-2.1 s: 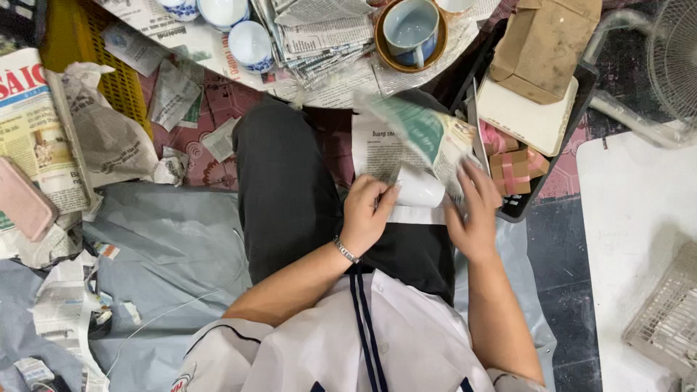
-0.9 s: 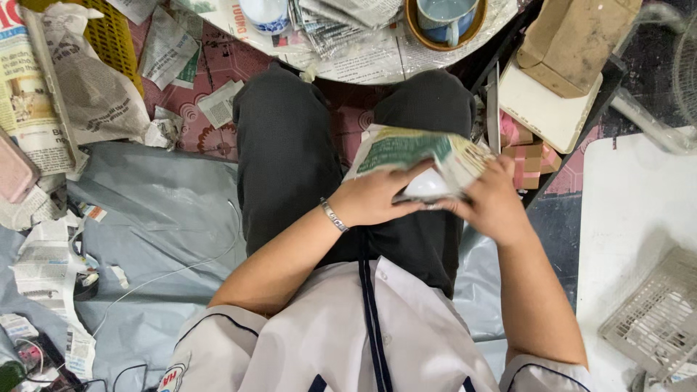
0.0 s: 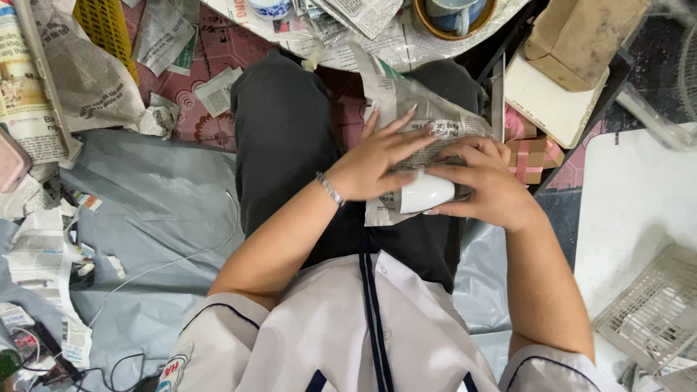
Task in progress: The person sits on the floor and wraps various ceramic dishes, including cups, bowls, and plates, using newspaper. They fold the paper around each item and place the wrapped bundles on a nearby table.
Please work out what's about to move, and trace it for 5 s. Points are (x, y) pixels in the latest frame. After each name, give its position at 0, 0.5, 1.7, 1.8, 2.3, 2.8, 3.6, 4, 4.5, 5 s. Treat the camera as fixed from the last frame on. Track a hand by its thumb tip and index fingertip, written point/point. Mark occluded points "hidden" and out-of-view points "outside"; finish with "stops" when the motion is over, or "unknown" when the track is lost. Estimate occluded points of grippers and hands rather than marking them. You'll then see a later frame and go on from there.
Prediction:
green and yellow newspaper sheet: (419, 133) (422, 128) (407, 175) (412, 174) (428, 177) (422, 190) (414, 192) (403, 191) (402, 177) (382, 169)
left hand: (423, 181)/(438, 135) (413, 209)/(427, 163) (404, 192)/(419, 172) (415, 184)/(431, 166) (429, 214)/(443, 173) (396, 234)/(413, 196) (402, 237)/(407, 191) (394, 215)/(369, 168) (402, 216)/(401, 184) (417, 227)/(414, 161)
right hand: (436, 215)/(427, 173) (441, 202)/(437, 163) (429, 225)/(427, 181) (426, 242)/(426, 198) (432, 239)/(428, 210) (433, 232)/(445, 186) (427, 234)/(427, 190) (413, 227)/(413, 181) (404, 215)/(434, 178) (411, 210)/(420, 161)

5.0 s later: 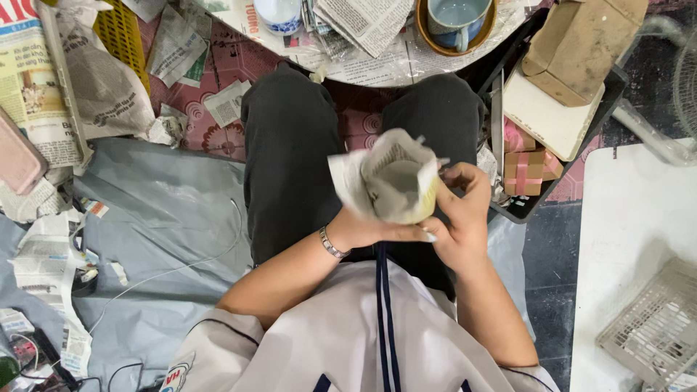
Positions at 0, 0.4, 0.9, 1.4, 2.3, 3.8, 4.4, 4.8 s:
green and yellow newspaper sheet: (390, 181) (437, 264) (255, 93) (265, 141) (410, 255) (404, 216) (408, 209) (400, 205)
left hand: (424, 237)/(421, 174) (440, 237)/(451, 189) (257, 108)/(280, 51) (215, 148)/(287, 113) (416, 287)/(429, 221) (416, 230)/(400, 174) (420, 228)/(404, 178) (415, 218)/(401, 173)
right hand: (418, 221)/(426, 174) (456, 192)/(484, 170) (420, 228)/(448, 179) (370, 234)/(391, 186) (420, 313)/(446, 288) (401, 272)/(416, 229) (407, 238)/(432, 186) (414, 211)/(406, 172)

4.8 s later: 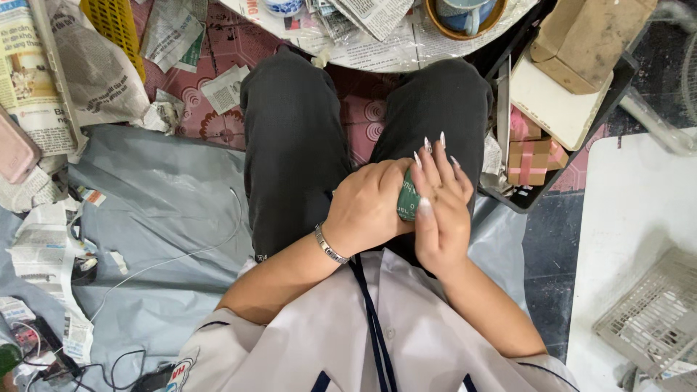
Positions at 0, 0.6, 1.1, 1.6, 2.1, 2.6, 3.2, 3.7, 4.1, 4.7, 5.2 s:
green and yellow newspaper sheet: (409, 196) (400, 178) (429, 207) (445, 207) (461, 221) (468, 222) (466, 215) (462, 209) (465, 212) (475, 225) (468, 208)
left hand: (424, 208)/(411, 163) (431, 187)/(437, 171) (457, 203)/(469, 183) (432, 272)/(464, 245) (472, 233)/(480, 205) (471, 239)/(490, 190) (471, 231)/(491, 198) (465, 235)/(493, 185) (469, 229)/(492, 215) (475, 227)/(491, 211) (468, 221)/(478, 182)
right hand: (424, 201)/(416, 161) (420, 232)/(468, 144) (436, 208)/(453, 167) (431, 218)/(447, 180) (434, 215)/(438, 186) (465, 241)/(457, 215) (505, 243)/(512, 217) (454, 241)/(468, 218) (505, 235)/(520, 205) (381, 242)/(388, 220) (470, 202)/(490, 179)

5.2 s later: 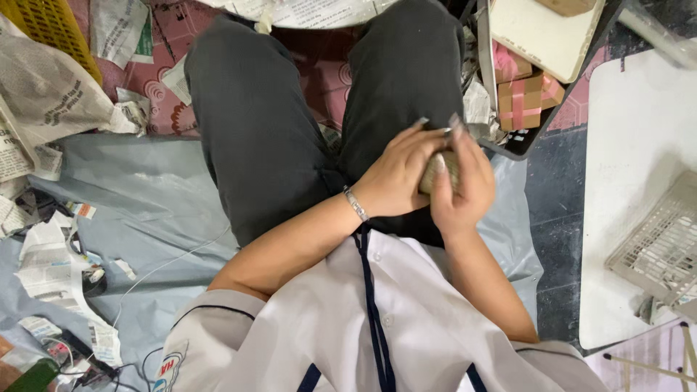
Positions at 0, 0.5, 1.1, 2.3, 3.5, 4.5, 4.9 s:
green and yellow newspaper sheet: (439, 172) (440, 173) (414, 177) (397, 152) outside outside outside
left hand: (441, 186)/(445, 143) (428, 191)/(440, 144) (431, 189)/(410, 143) (369, 190)/(398, 168) outside outside outside
right hand: (441, 165)/(458, 137) (446, 172)/(456, 154) (451, 135)/(430, 124) (401, 132)/(381, 139) outside outside outside

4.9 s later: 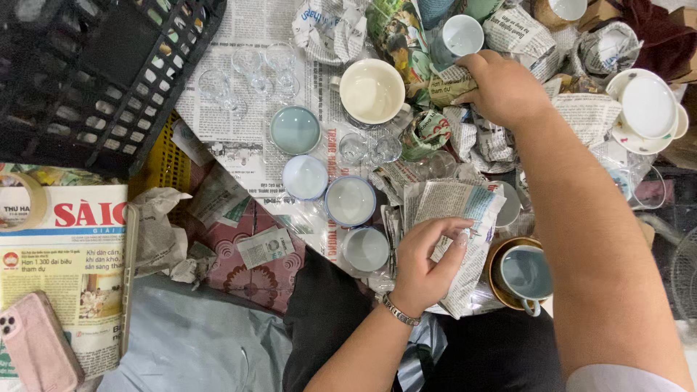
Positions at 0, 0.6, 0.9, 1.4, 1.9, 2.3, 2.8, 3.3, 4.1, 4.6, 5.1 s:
green and yellow newspaper sheet: (452, 86) (449, 86) (450, 87) (445, 81) (455, 79) (455, 79) (460, 79) (464, 79) (449, 72) (457, 80) hidden
left hand: (464, 238)/(467, 224) (471, 243)/(473, 228) (471, 243)/(474, 228) (477, 243)/(478, 225) (477, 248)/(479, 229) (480, 247)/(482, 229) (479, 245)/(480, 227) (476, 243)/(478, 227) (481, 239)/(483, 223) (418, 222)/(425, 216) (433, 222)/(418, 191)
right hand: (464, 101)/(464, 63) (472, 78)/(468, 59) (471, 74)/(461, 58) (446, 94)/(461, 61) (473, 90)/(492, 45) (480, 106)/(504, 88) (448, 81)/(439, 53) (488, 88)/(482, 57) (442, 79)/(474, 82) (462, 167)/(471, 130) (445, 252)/(457, 208)

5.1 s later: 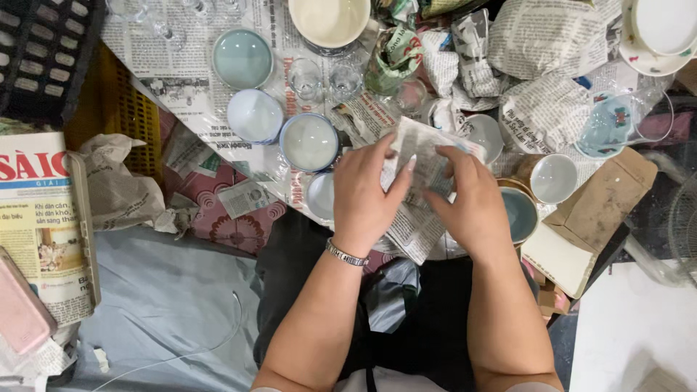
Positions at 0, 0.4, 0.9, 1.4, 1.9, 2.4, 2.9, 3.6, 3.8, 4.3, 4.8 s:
newspaper sheet with light blue panel: (433, 161) (447, 177) (463, 131) (521, 255) (457, 368) outside outside outside outside outside outside
left hand: (408, 163)/(392, 129) (402, 173)/(395, 166) (437, 199)/(395, 167) (478, 321)/(474, 269) (365, 347)/(396, 329) outside outside outside/(434, 390) outside/(424, 391) outside outside/(431, 379)
right hand: (426, 199)/(440, 150) (477, 164)/(524, 118) (493, 175)/(494, 168) (521, 293)/(491, 286) (546, 374)/(565, 367) outside outside outside outside outside outside

